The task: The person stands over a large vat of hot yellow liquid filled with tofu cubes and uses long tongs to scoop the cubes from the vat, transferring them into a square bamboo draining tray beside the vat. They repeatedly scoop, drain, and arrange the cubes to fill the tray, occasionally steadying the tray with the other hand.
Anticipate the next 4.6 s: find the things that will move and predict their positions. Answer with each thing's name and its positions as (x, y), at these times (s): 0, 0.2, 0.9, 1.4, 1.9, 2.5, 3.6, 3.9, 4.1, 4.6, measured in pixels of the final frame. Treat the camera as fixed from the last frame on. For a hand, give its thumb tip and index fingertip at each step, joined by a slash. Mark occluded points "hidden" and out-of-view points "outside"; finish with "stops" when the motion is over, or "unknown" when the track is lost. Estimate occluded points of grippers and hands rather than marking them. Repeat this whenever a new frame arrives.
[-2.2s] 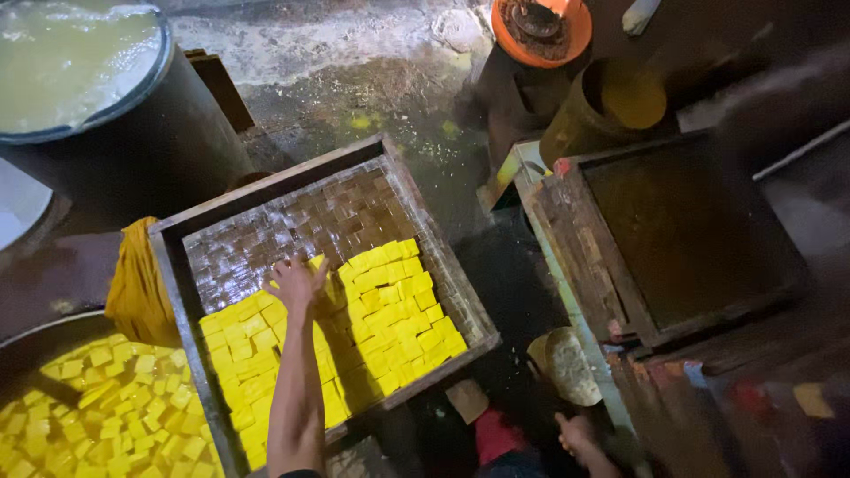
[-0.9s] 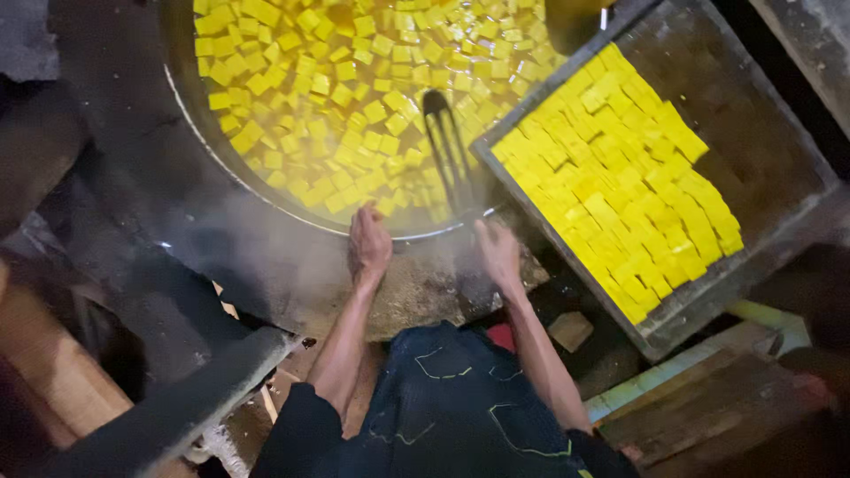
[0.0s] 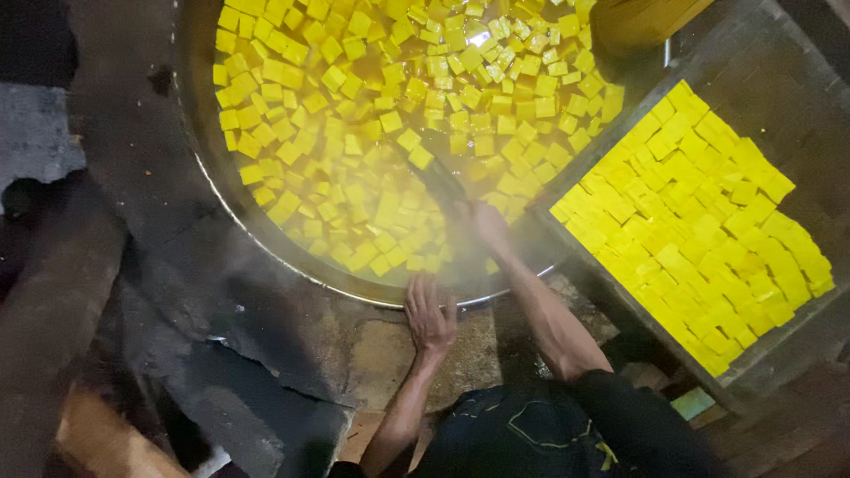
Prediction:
long slotted metal spatula: (438, 179) (413, 163) (745, 225) (821, 220) (808, 350) (725, 258) (324, 149) (483, 151) (690, 220) outside
row of yellow tofu cubes: (414, 149) (477, 154) (723, 175) (769, 208) (757, 223) hidden (804, 240) stops
row of yellow tofu cubes: hidden hidden hidden hidden hidden hidden (293, 113) (454, 108) (686, 167) (777, 225)
left hand: (453, 292)/(430, 267) (445, 291)/(422, 268) (418, 279)/(403, 267) (587, 258)/(588, 242) (752, 208)/(771, 177) (483, 233)/(457, 210) (383, 286)/(369, 273) (380, 282)/(362, 271) (389, 256)/(373, 243) (682, 251)/(696, 224)
right hand: (448, 196)/(456, 197) (426, 186)/(429, 195) (754, 306)/(749, 298) (826, 283)/(846, 290) (766, 409)/(746, 415) (695, 340)/(675, 350) (376, 209)/(374, 211) (530, 256)/(525, 237) (698, 317)/(695, 307) outside/(842, 374)

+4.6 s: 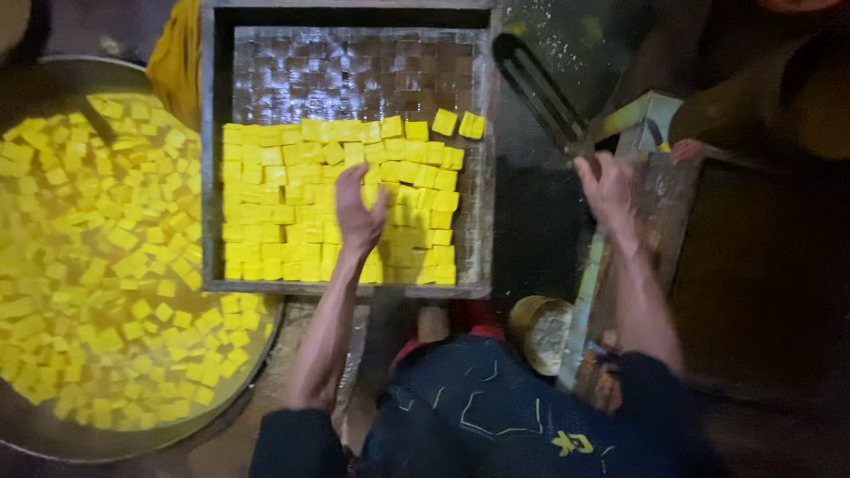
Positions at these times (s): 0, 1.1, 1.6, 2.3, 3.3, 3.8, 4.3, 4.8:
long slotted metal spatula: (542, 96) (400, 167) (160, 317) (117, 301) (155, 293) (100, 279) (83, 288) (149, 301)
row of yellow tofu cubes: hidden hidden hidden (86, 305) (127, 291) (75, 278) (53, 289) (134, 304)
left hand: (382, 186)/(365, 166) (217, 348)/(179, 354) (207, 387)/(175, 396) (222, 380)/(196, 384) (227, 386)/(202, 387) (233, 386)/(207, 388) stops
right hand: (577, 159)/(586, 162) (448, 231)/(452, 243) (202, 326)/(237, 327) (140, 310)/(174, 304) (169, 310)/(198, 308) (126, 300)/(162, 301) (106, 304)/(143, 297) (187, 321)/(214, 323)

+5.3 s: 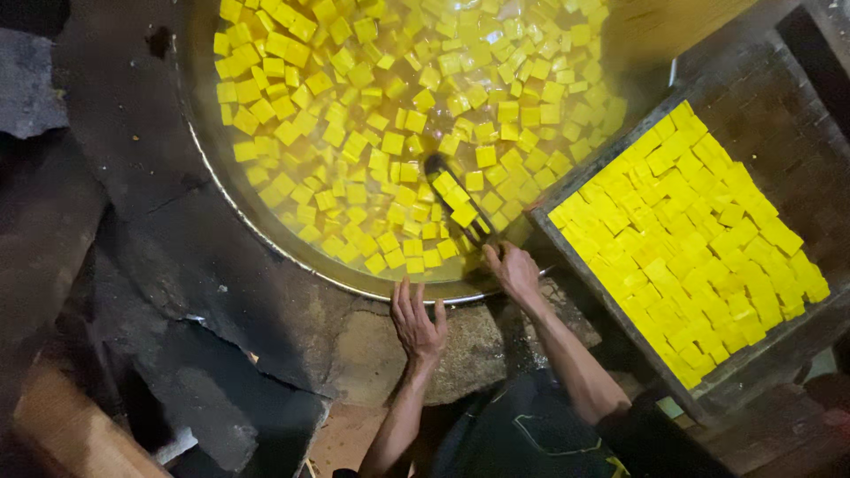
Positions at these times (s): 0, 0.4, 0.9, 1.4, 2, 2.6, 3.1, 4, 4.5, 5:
long slotted metal spatula: (458, 202) (433, 177) (450, 127) (764, 190) (785, 195) (761, 323) (749, 355) (466, 214) (440, 184) (453, 195)
row of yellow tofu cubes: (456, 198) (429, 165) (468, 124) (801, 190) (731, 167) (688, 163) (726, 145) stops
left hand: (439, 301)/(418, 282) (437, 301)/(417, 283) (418, 313)/(401, 295) (454, 273)/(442, 257) (684, 140)/(701, 119) (666, 142)/(671, 125) (665, 210)/(663, 199) (437, 281)/(410, 262) (441, 289)/(412, 268) (442, 291)/(413, 271)
right hand: (478, 238)/(493, 243) (444, 207)/(453, 217) (478, 223)/(472, 213) (775, 265)/(769, 264) (783, 256)/(794, 258) (728, 387)/(736, 390) (712, 412)/(706, 413) (493, 255)/(496, 269) (449, 204)/(466, 208) (486, 246)/(493, 246)

